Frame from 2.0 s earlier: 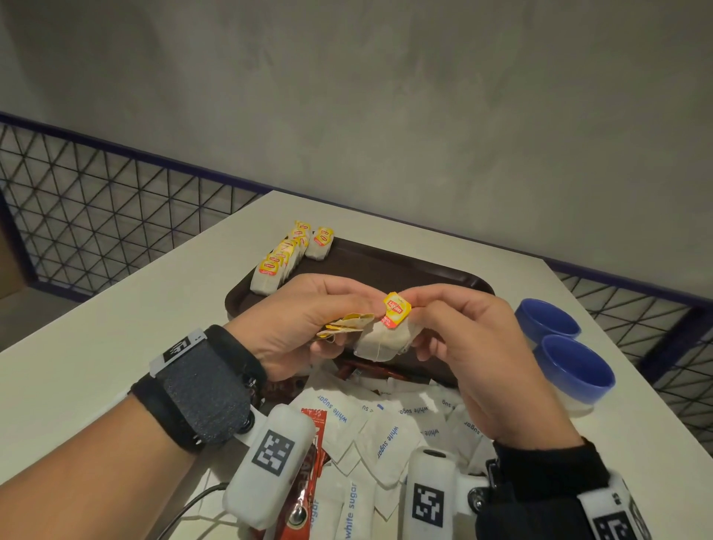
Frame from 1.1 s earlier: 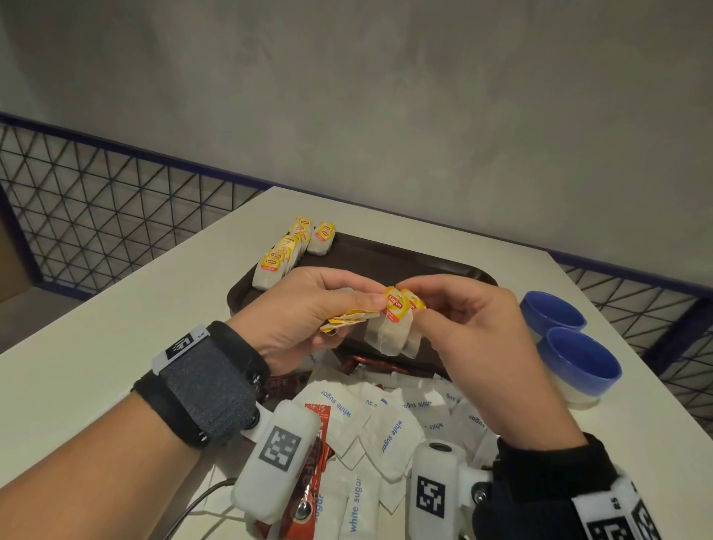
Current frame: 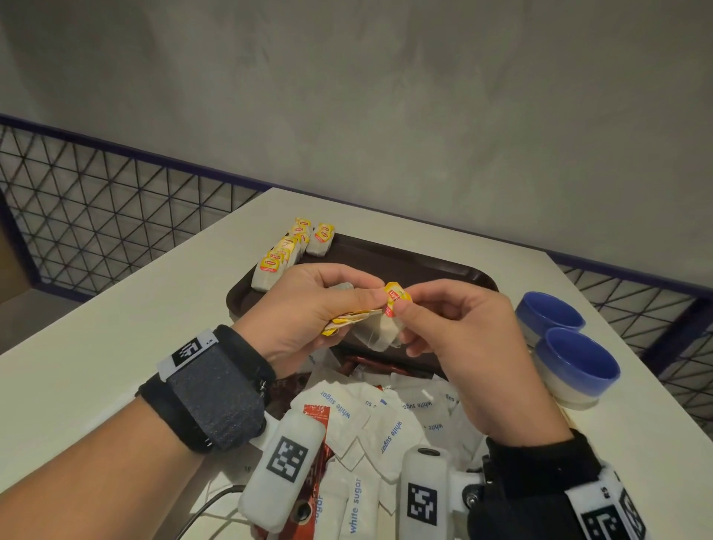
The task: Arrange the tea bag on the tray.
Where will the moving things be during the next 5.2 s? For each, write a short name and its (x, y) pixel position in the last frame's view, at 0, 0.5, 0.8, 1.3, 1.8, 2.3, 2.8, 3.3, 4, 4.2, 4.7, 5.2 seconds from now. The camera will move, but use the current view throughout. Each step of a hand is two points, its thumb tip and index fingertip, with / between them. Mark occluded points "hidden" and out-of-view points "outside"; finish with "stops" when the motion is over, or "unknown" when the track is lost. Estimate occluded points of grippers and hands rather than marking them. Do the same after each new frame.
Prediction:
tea bag with yellow tag: (385, 318) (393, 319) (393, 318) (370, 330) (319, 257) (313, 246) (314, 246) stops
stack of yellow-tagged tea bags: (349, 320) (348, 322) (351, 314) (224, 201) (200, 246) (207, 252) (210, 251) (212, 250) (213, 249) (223, 243) (353, 278) (376, 315)
left hand: (385, 293)/(385, 290) (386, 294)/(389, 289) (388, 289)/(386, 286) (240, 187)/(238, 194) (195, 221)/(210, 231) (204, 222)/(210, 232) (207, 223)/(216, 232) (209, 223)/(219, 231) (211, 229)/(225, 231) (220, 224)/(234, 222) (349, 251)/(370, 245) (375, 269)/(392, 271)
right hand: (397, 302)/(395, 301) (402, 295)/(400, 286) (400, 294)/(399, 286) (379, 314)/(373, 317) (321, 250)/(323, 247) (317, 245)/(316, 236) (316, 245)/(324, 245) (315, 262)/(320, 253) (332, 248)/(324, 244) (332, 226)/(331, 223) (398, 267)/(361, 291) (397, 305)/(387, 307)

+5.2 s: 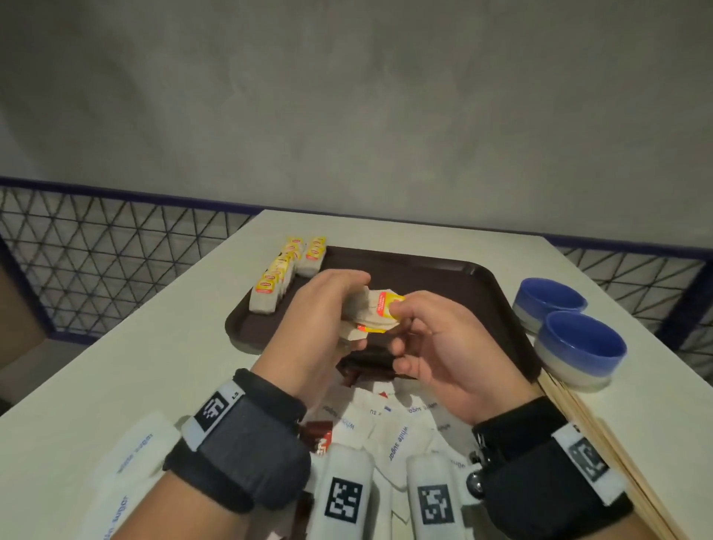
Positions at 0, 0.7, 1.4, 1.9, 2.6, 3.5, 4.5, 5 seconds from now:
stack of yellow-tagged tea bags: (368, 323) (357, 343) (349, 336) (351, 332) (354, 333) (169, 269) (183, 271) (202, 272)
tea bag with yellow tag: (379, 306) (392, 300) (386, 319) (387, 313) (389, 318) (379, 290) (308, 272) (301, 270)
left hand: (361, 278)/(378, 278) (380, 294)/(385, 299) (375, 302)/(383, 303) (371, 294)/(380, 296) (384, 296)/(386, 295) (198, 218)/(216, 231) (193, 245)/(192, 247) (186, 274)/(203, 246)
right hand: (388, 310)/(379, 314) (405, 290)/(399, 280) (397, 296)/(392, 282) (399, 292)/(391, 284) (394, 289)/(389, 286) (380, 276)/(380, 273) (302, 273)/(317, 270) (302, 278)/(318, 269)

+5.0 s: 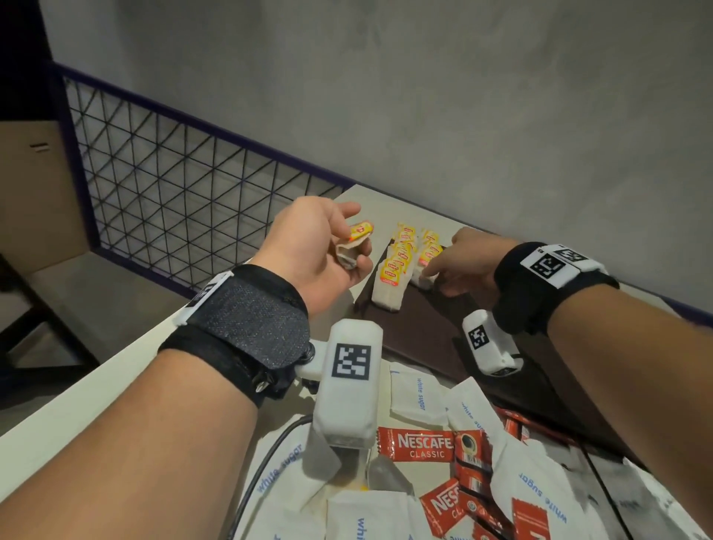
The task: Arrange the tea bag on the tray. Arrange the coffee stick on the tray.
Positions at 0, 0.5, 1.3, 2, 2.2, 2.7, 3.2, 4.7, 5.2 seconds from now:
stack of yellow-tagged tea bags: (353, 244) (403, 260) (429, 260) (437, 274) (433, 290) (424, 273) stops
white sugar packets: (281, 473) (281, 473) (281, 473) (281, 473) (281, 473) (281, 473) (281, 473) (267, 504) (362, 501)
white sugar packets: (368, 515) (368, 515) (368, 515) (368, 515) (368, 515) (368, 515) (368, 515) outside (491, 525)
left hand: (340, 242)/(362, 213) (392, 274)/(399, 226) (427, 273)/(428, 240) (387, 232)/(386, 222) (379, 223)/(378, 218) (371, 215)/(370, 214) (372, 177)/(368, 179) outside/(248, 486) outside/(378, 473)
right hand: (426, 277)/(443, 270) (404, 234)/(403, 265) (441, 252)/(444, 244) (439, 266)/(450, 262) (439, 285)/(441, 278) (428, 270)/(431, 259) (444, 290)/(451, 288) outside/(396, 509) outside/(494, 496)

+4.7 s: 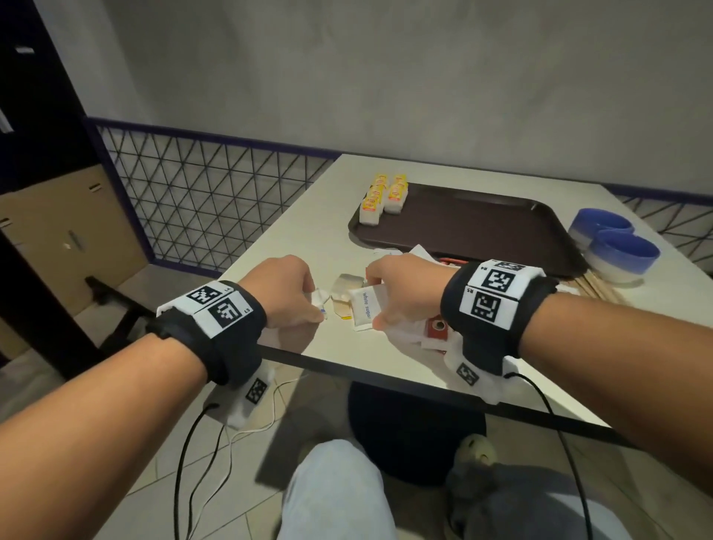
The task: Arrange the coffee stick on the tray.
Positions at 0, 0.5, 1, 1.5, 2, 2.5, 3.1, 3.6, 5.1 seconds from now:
white sugar packets: (319, 298) (348, 272) (511, 288) hidden hidden hidden hidden hidden hidden
white sugar packets: (367, 306) (401, 270) (550, 294) (515, 303) hidden hidden hidden hidden hidden
red Nescafe coffee stick: (437, 327) (437, 327) (437, 327) (437, 327) (452, 307) (484, 314) hidden hidden (483, 304)
tea bag with yellow tag: hidden hidden hidden hidden hidden hidden (365, 293) (384, 271) (497, 231)
left hand: (323, 314)/(309, 292) (366, 284)/(354, 259) (526, 295)/(526, 273) (382, 252)/(396, 234) (370, 320)/(381, 303) (363, 306)/(354, 273) (359, 287)/(344, 298) (374, 254)/(373, 265) (447, 227)/(445, 232)
right hand: (373, 323)/(375, 291) (401, 285)/(403, 261) (550, 309)/(551, 289) (520, 266)/(516, 245) (448, 327)/(446, 308) (448, 298)/(439, 264) (364, 307)/(363, 298) (366, 254)/(376, 261) (490, 223)/(472, 221)

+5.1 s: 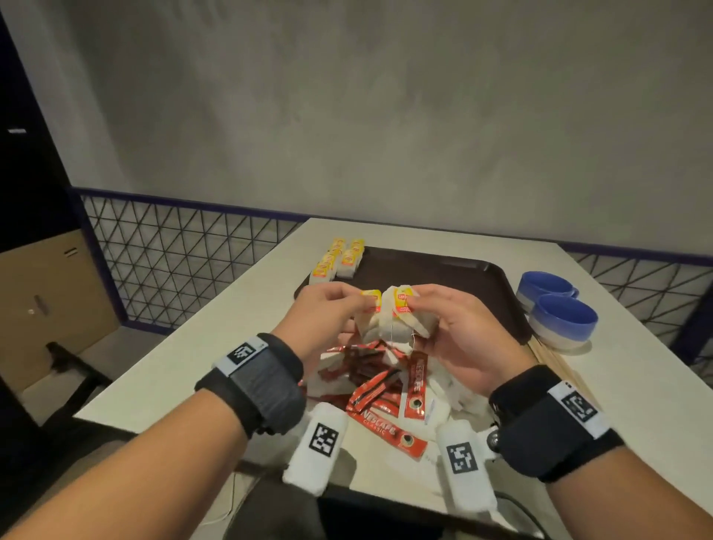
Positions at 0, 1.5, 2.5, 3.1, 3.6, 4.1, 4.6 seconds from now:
tea bag with yellow tag: (407, 311) (330, 264) hidden (351, 257) stops
tea bag with yellow tag and loose string: (372, 313) (294, 240) (371, 275) (405, 278) (393, 272) (384, 267) (403, 290)
tea bag with yellow tag: hidden (280, 230) (362, 254) hidden hidden hidden hidden
left hand: (372, 302)/(371, 306) (287, 236)/(286, 233) (371, 261)/(374, 258) (402, 260)/(414, 271) (393, 256)/(400, 265) (377, 245)/(390, 255) (402, 262)/(416, 281)
right hand: (409, 299)/(395, 296) (346, 271)/(345, 255) (374, 264)/(382, 257) (420, 269)/(421, 263) (410, 280)/(410, 272) (417, 280)/(411, 273) (422, 272)/(413, 266)

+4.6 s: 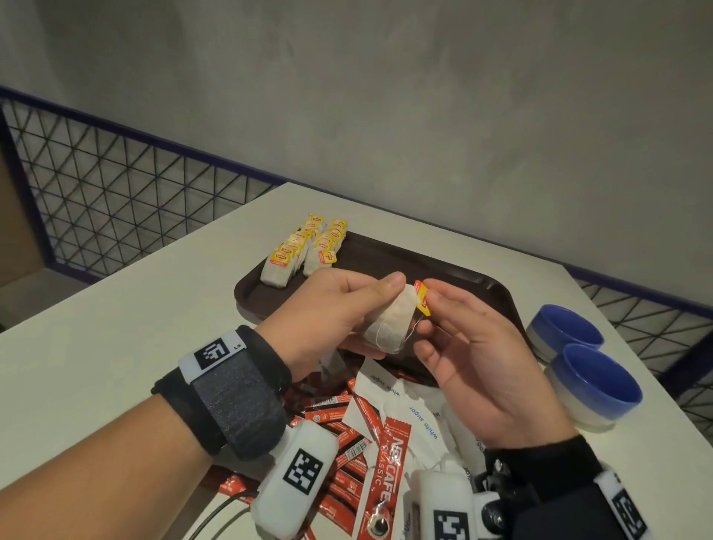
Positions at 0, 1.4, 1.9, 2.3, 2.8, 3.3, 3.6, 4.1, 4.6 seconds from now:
tea bag with yellow tag and loose string: (393, 318) (389, 335) (400, 323) (393, 324) (416, 313) (424, 306) (425, 300) (424, 307) (424, 310)
tea bag with yellow tag: hidden hidden hidden hidden (367, 285) (396, 288) (391, 286) (395, 291) (395, 292)
left hand: (401, 277)/(413, 305) (406, 288)/(412, 331) (406, 314)/(408, 318) (402, 315)/(409, 318) (354, 280)/(374, 277) (412, 311)/(416, 308) (414, 317)/(413, 305) (412, 317)/(412, 316) (406, 308)/(411, 312)
right hand: (428, 297)/(415, 284) (422, 313)/(412, 290) (428, 309)/(424, 286) (411, 312)/(403, 324) (427, 300)/(421, 307) (431, 296)/(423, 300) (428, 297)/(420, 292) (426, 300)/(413, 291) (428, 296)/(423, 289)

